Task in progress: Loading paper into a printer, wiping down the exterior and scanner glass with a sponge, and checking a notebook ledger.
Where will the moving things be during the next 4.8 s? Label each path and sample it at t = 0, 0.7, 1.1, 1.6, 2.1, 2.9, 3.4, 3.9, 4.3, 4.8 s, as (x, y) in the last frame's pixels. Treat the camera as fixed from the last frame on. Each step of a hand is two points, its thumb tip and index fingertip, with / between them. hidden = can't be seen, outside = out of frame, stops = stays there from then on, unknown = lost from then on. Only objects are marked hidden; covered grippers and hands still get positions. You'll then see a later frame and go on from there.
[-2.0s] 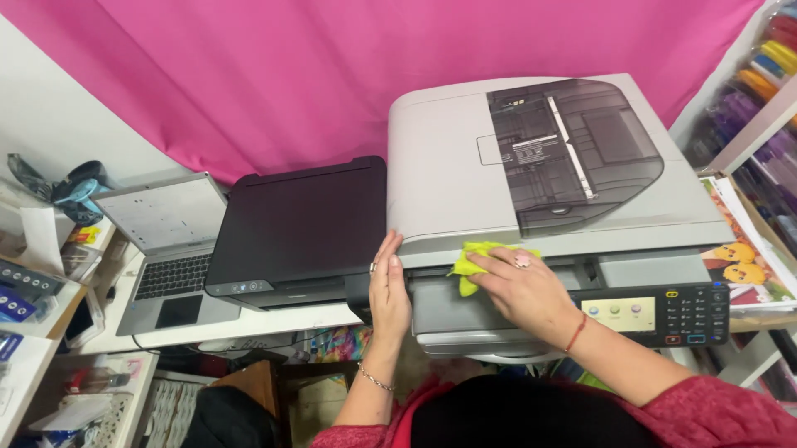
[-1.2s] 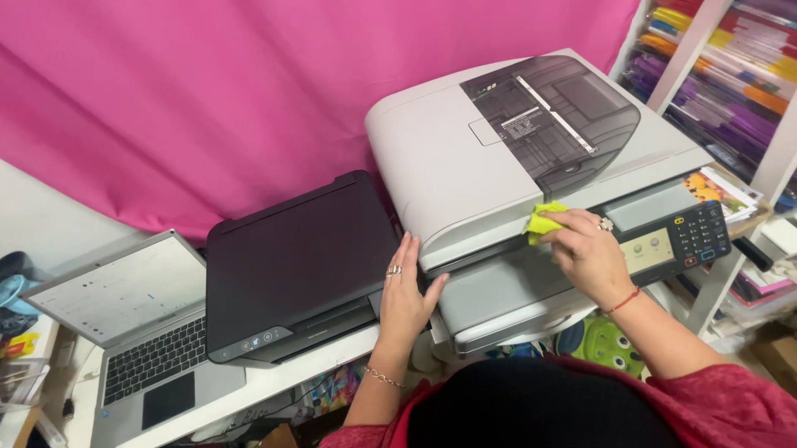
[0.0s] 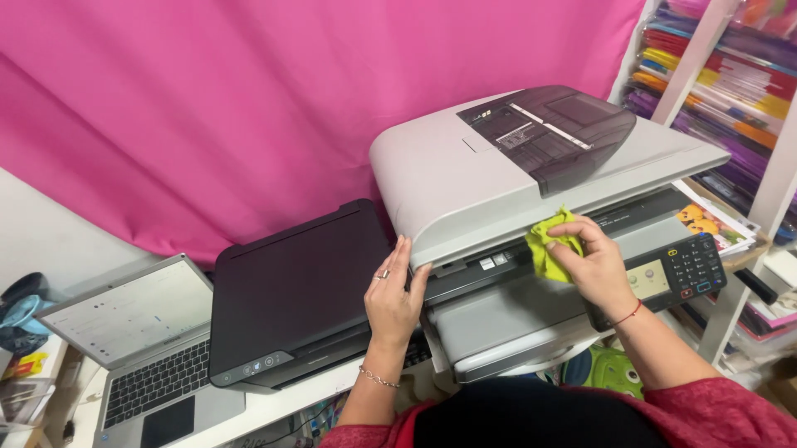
yellow-green sponge cloth: (552, 245) (553, 203) (534, 147) (500, 68) (510, 126) (453, 233) (496, 257) (591, 206) (497, 230) (430, 210)
gray scanner lid with document feeder: (523, 168) (543, 120) (544, 74) (515, 39) (520, 44) stops
left hand: (430, 264)/(409, 240) (409, 206)/(385, 182) (409, 218)/(379, 192) (392, 225)/(383, 205) (393, 232)/(397, 213) (421, 256)/(412, 235) (483, 259)/(472, 233) (533, 233)/(509, 216) (502, 228)/(479, 212) (414, 229)/(405, 221)
right hand: (551, 248)/(551, 233) (562, 206)/(590, 151) (544, 148)/(568, 86) (511, 65)/outside (516, 132)/(544, 55) (453, 249)/(442, 235) (498, 280)/(486, 261) (582, 222)/(589, 201) (495, 263)/(484, 249) (439, 219)/(425, 207)

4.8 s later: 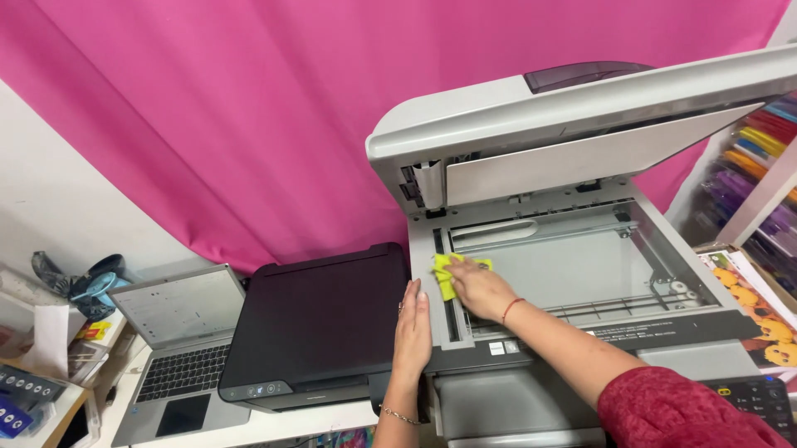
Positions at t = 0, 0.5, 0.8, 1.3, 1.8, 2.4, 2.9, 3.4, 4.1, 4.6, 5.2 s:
yellow-green sponge cloth: (451, 273) (479, 226) (586, 210) (583, 265) (599, 337) (503, 359) (389, 372) (427, 248) (494, 282) (536, 326) (531, 376)
gray scanner lid with document feeder: (560, 131) (560, 131) (560, 131) (560, 131) (560, 131) (560, 131) (560, 131) (560, 131) (582, 176) (568, 232) (550, 260)
left hand: (421, 297)/(419, 283) (440, 273)/(430, 261) (468, 285)/(450, 270) (486, 307)/(466, 287) (528, 336)/(509, 312) (415, 329)/(412, 310) (349, 339)/(380, 319) (356, 227)/(355, 200) (383, 241)/(371, 213) (400, 313)/(393, 287) (413, 365)/(403, 351)
right hand: (457, 284)/(446, 268) (475, 238)/(468, 222) (577, 219)/(585, 199) (569, 279)/(578, 255) (611, 363)/(586, 330) (513, 392)/(485, 362) (418, 381)/(387, 369) (438, 255)/(425, 210) (505, 290)/(505, 247) (548, 333)/(547, 287) (540, 385)/(527, 340)

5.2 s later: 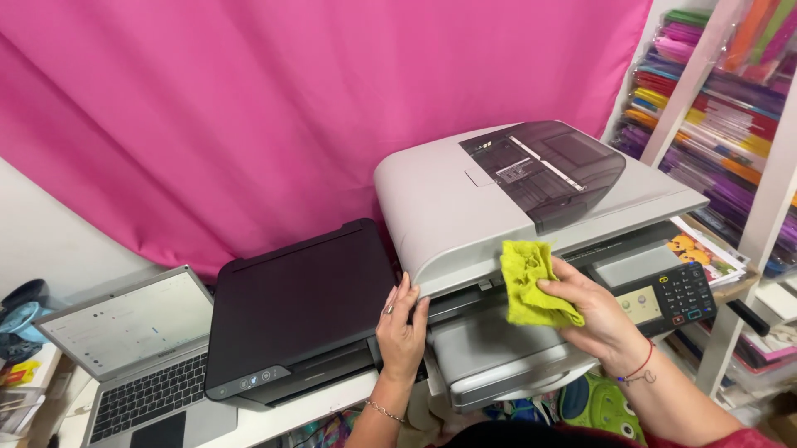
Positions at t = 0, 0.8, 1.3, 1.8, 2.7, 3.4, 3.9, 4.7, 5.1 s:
yellow-green sponge cloth: (534, 284) (522, 317) (465, 341) (545, 303) (559, 352) (521, 377) (440, 392) (561, 352) (527, 332)
left hand: (428, 301)/(418, 290) (435, 313)/(425, 301) (484, 361)/(481, 349) (457, 356)/(461, 340) (546, 378)/(533, 351) (513, 420)/(500, 412) (415, 436)/(411, 426) (488, 422)/(487, 407) (508, 412)/(507, 398)
right hand: (545, 286)/(525, 257) (532, 319)/(524, 290) (470, 385)/(465, 369) (528, 310)/(542, 297) (593, 375)/(570, 364) (544, 392)/(530, 386) (456, 419)/(450, 411) (567, 368)/(547, 362) (517, 363)/(512, 334)

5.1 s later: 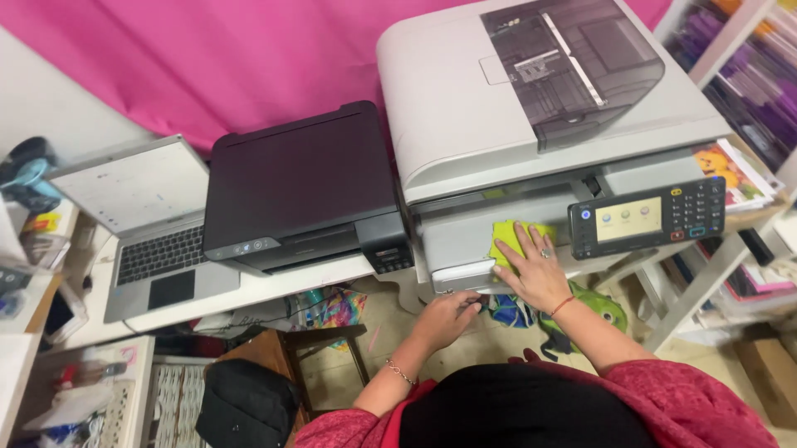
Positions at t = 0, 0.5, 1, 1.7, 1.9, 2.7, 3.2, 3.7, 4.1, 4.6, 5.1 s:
yellow-green sponge cloth: (514, 241) (453, 260) (403, 329) outside outside outside outside stops
left hand: (476, 309)/(479, 298) (472, 337)/(468, 325) (412, 431)/(403, 415) outside outside outside outside outside outside outside outside
right hand: (496, 268)/(498, 241) (463, 283)/(440, 263) (419, 329)/(400, 324) outside outside outside outside outside outside outside outside

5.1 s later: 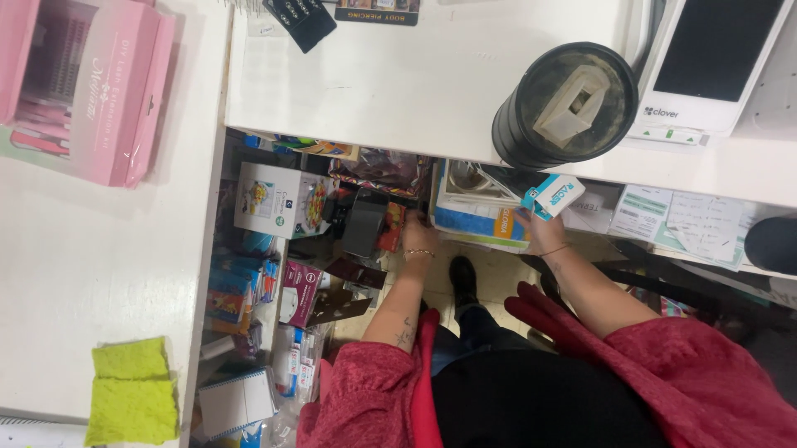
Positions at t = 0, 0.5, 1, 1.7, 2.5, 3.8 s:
green-covered notebook: (476, 238) (462, 221) (400, 201) (364, 275) outside outside
stack of books and papers: (488, 203) (504, 203) (504, 202) (505, 214) hidden hidden
left hand: (434, 222)/(426, 216) (431, 209)/(424, 201) (366, 217)/(358, 203) (300, 313)/(294, 300) outside outside
right hand: (535, 201)/(530, 190) (553, 218)/(560, 199) (537, 226)/(547, 209) (439, 322)/(431, 299) outside outside

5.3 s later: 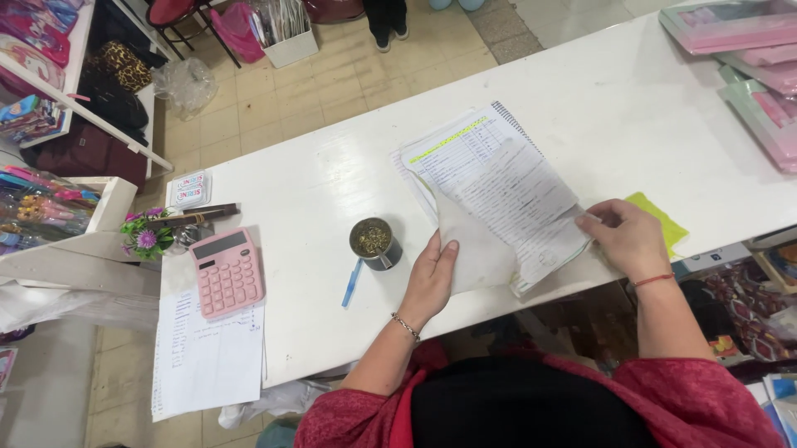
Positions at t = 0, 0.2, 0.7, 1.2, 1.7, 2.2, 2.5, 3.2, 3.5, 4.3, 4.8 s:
green-covered notebook: (511, 224) (520, 214) (529, 215) (528, 218) (535, 210) (533, 209) (513, 230) (526, 214) (535, 214) (518, 216) (510, 212)
left hand: (452, 248)/(454, 223) (457, 248)/(450, 229) (439, 248)/(426, 229) (461, 240)/(436, 213) (486, 236)/(464, 202) (483, 242)/(480, 215) (454, 260)/(443, 246) (449, 249)/(442, 223) (443, 241)/(429, 231) (433, 255)/(412, 229) (425, 255)/(411, 228)
right hand: (583, 223)/(590, 221) (614, 198)/(619, 194) (489, 308)/(480, 279) (536, 250)/(516, 233) (622, 203)/(610, 184) (623, 234)/(613, 198) (584, 225)/(595, 194) (631, 196)/(638, 193) (486, 335)/(473, 308) (615, 209)/(624, 194) (609, 202)/(617, 203)

